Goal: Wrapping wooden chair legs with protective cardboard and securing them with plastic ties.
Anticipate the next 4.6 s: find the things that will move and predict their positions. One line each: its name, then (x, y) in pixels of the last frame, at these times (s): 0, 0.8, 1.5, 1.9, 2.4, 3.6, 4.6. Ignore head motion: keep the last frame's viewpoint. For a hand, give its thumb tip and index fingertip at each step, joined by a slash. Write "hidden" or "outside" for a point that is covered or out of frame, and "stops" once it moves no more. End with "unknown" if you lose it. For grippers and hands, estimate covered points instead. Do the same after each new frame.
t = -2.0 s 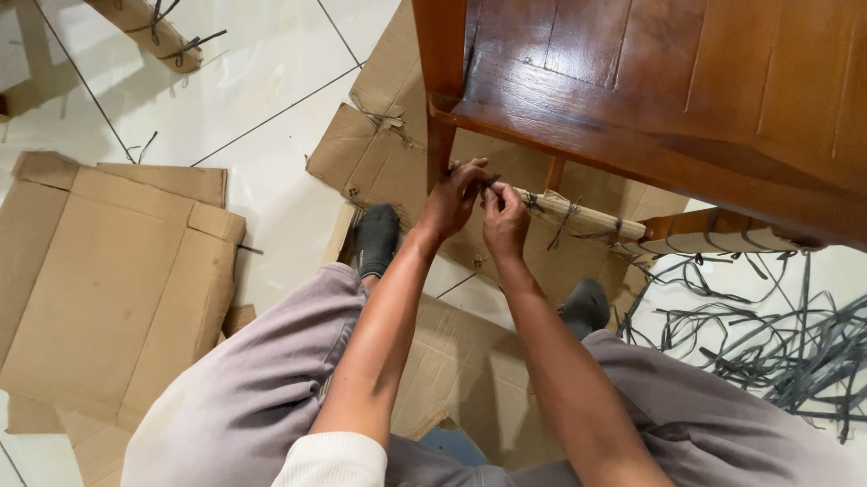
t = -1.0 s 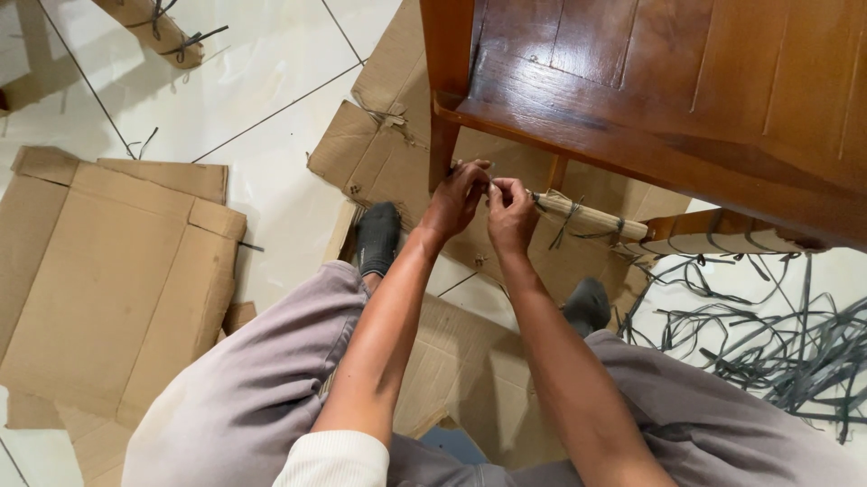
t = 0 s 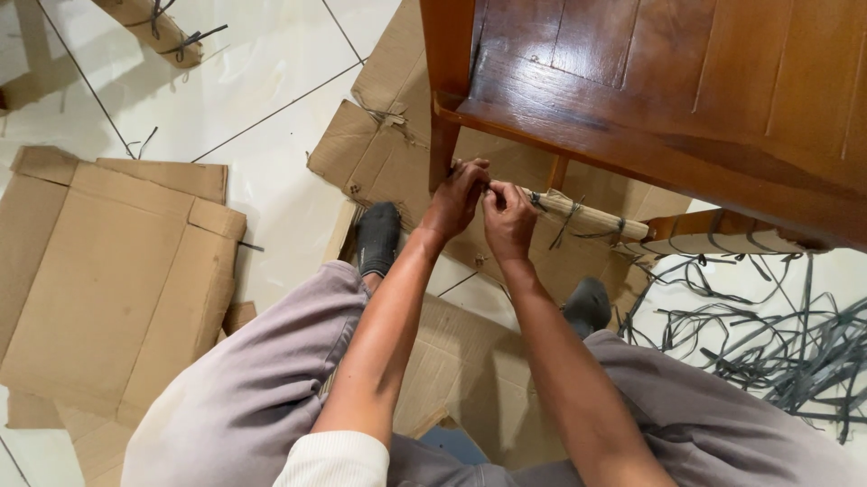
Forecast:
varnished wooden chair: (642, 95) (642, 95) (642, 95) (642, 95) (642, 95) (642, 95) (687, 71)
black plastic tie: (486, 187) (484, 185) (483, 185) (484, 192) (484, 195) (611, 212) (611, 212)
left hand: (481, 184)/(483, 178) (477, 191)/(479, 183) (477, 191)/(478, 184) (477, 187)/(478, 181) (476, 188)/(478, 181) (471, 266)/(475, 244) outside
right hand: (491, 191)/(493, 185) (487, 192)/(486, 188) (486, 192)/(488, 191) (488, 200)/(493, 204) (486, 208)/(490, 214) (494, 289)/(495, 290) outside/(821, 130)

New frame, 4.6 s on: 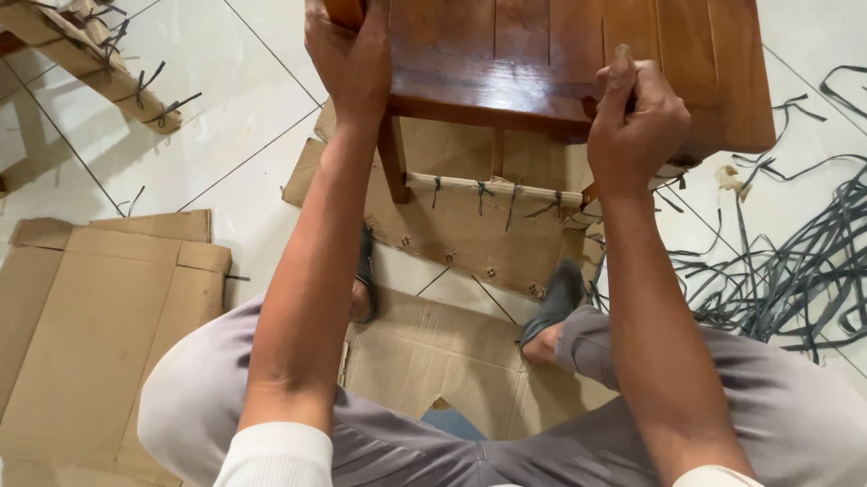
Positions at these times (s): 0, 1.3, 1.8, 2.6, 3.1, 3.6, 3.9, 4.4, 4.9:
varnished wooden chair: (542, 68) (525, 19) (549, 40) (570, 63) (564, 68) (530, 91) stops
folded cardboard strip: (308, 270) (308, 270) (308, 270) (308, 270) (308, 270) (308, 270) (308, 270) (308, 270) (311, 318)
large flat cardboard mat: (454, 160) (472, 107) (481, 115) (474, 152) (454, 161) stops
right hand: (624, 54)/(603, 84) outside unknown

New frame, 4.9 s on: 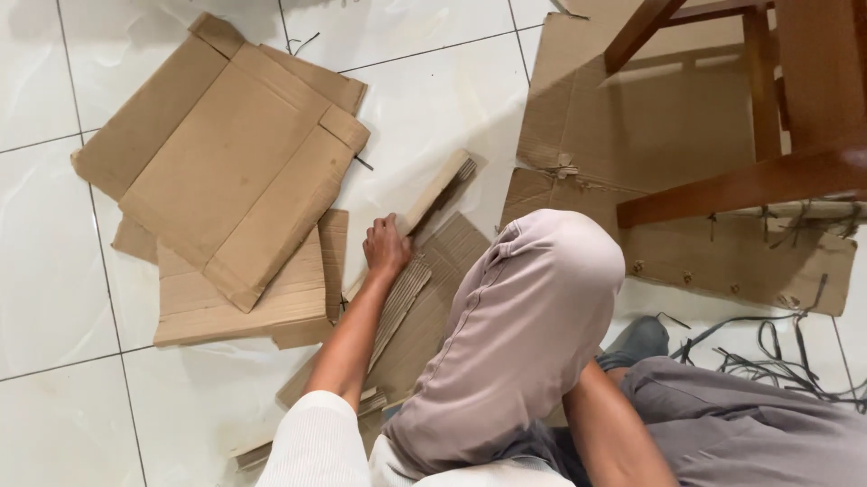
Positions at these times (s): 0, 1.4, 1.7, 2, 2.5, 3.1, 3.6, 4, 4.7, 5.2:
folded cardboard strip: (410, 223) (679, 206) (677, 200) (657, 206) (649, 211) (621, 220) (543, 195) (640, 238) (651, 224) (673, 216)
left hand: (410, 243)/(393, 214) (744, 171)/(733, 182) (716, 211)/(734, 159) (713, 215)/(707, 162) (678, 216)/(679, 191) (644, 200)/(648, 189) (642, 236)/(660, 234) (591, 205)/(610, 191) (708, 222)/(722, 186) (694, 220)/(699, 184)
right hand: (505, 243)/(506, 236) (805, 213)/(794, 193) (750, 227)/(743, 206) (731, 225)/(733, 210) (735, 226)/(730, 221) (685, 259)/(675, 247) (689, 268)/(697, 226) (720, 290)/(736, 273) (644, 269)/(667, 234) (658, 236)/(658, 217)

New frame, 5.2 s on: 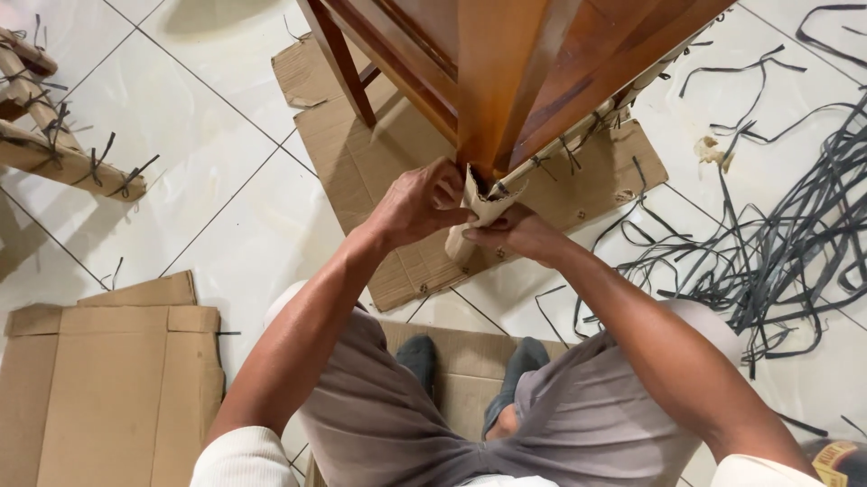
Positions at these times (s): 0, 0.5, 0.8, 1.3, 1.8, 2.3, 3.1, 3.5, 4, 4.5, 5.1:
folded cardboard strip: (477, 211) (467, 212) (475, 207) (474, 206) (470, 207) (470, 216) (466, 212) (458, 208) stops
left hand: (471, 218)/(458, 189) (459, 211)/(458, 184) (461, 197)/(451, 179) (463, 202)/(446, 179) (460, 205)/(462, 183) (458, 209)/(461, 188) (449, 234)/(425, 224) (479, 275)/(468, 266) (539, 314)/(541, 288) (540, 310)/(540, 286) (536, 307)/(532, 287)
right hand: (471, 236)/(469, 218) (469, 225)/(478, 200) (481, 212)/(491, 186) (481, 218)/(499, 182) (479, 216)/(488, 192) (479, 216)/(492, 191) (483, 227)/(499, 184) (501, 245)/(511, 214) (536, 301)/(543, 291) (582, 322)/(591, 320) (560, 343)/(559, 341)

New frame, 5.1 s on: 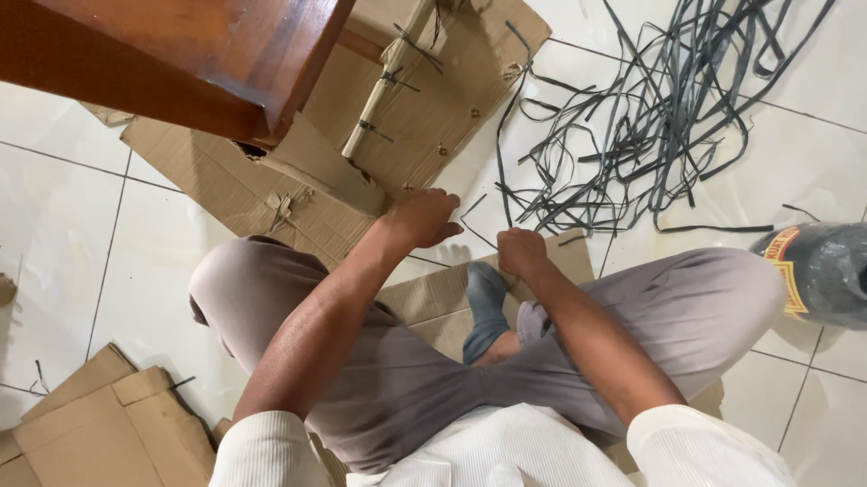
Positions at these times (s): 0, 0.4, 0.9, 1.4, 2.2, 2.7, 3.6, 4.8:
folded cardboard strip: (318, 166) (318, 166) (318, 166) (318, 166) (318, 166) (345, 155) (341, 137) (329, 133)
black plastic tie: hidden hidden hidden (586, 202) (445, 146) (449, 79) (379, 110) (307, 155)
thin bent plastic tie: (477, 234) (500, 236) (477, 228) stops
left hand: (460, 230)/(451, 211) (457, 229)/(448, 211) (462, 228)/(452, 210) (464, 226)/(457, 206) (425, 147)/(431, 164) (366, 194)/(322, 172) (351, 161)/(312, 131) (322, 156)/(301, 113)
right hand: (506, 251)/(506, 248) (511, 215)/(512, 219) (571, 225)/(592, 211) (578, 205)/(583, 202) (463, 148)/(464, 159) (443, 88)/(455, 87) (371, 113)/(367, 93) (316, 161)/(311, 127)

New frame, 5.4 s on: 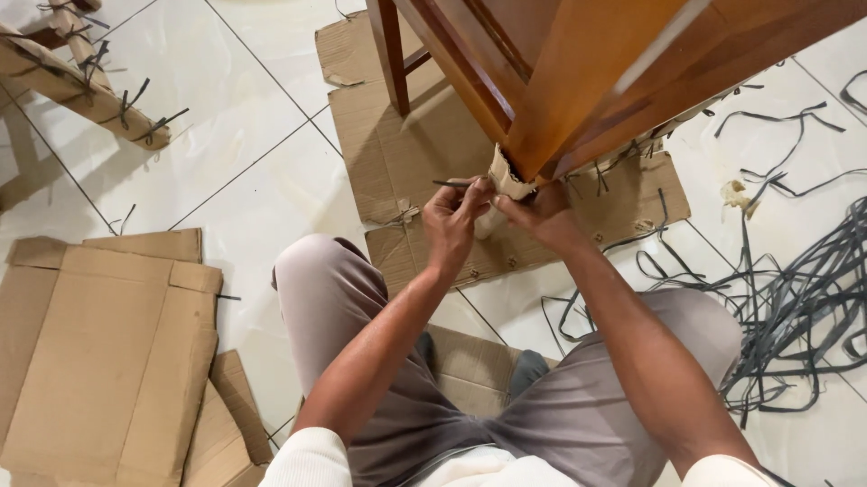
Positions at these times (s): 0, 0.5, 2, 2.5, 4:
black plastic tie: (463, 185) (473, 202) (519, 207) (514, 212) (507, 204)
left hand: (476, 184)/(483, 180) (481, 200)/(488, 198) (523, 220)/(521, 214) (512, 225)/(516, 218) (502, 214)/(502, 213)
right hand: (497, 198)/(501, 184) (503, 204)/(531, 169) (527, 232)/(525, 226) (525, 249)/(525, 241) (519, 220)/(518, 210)

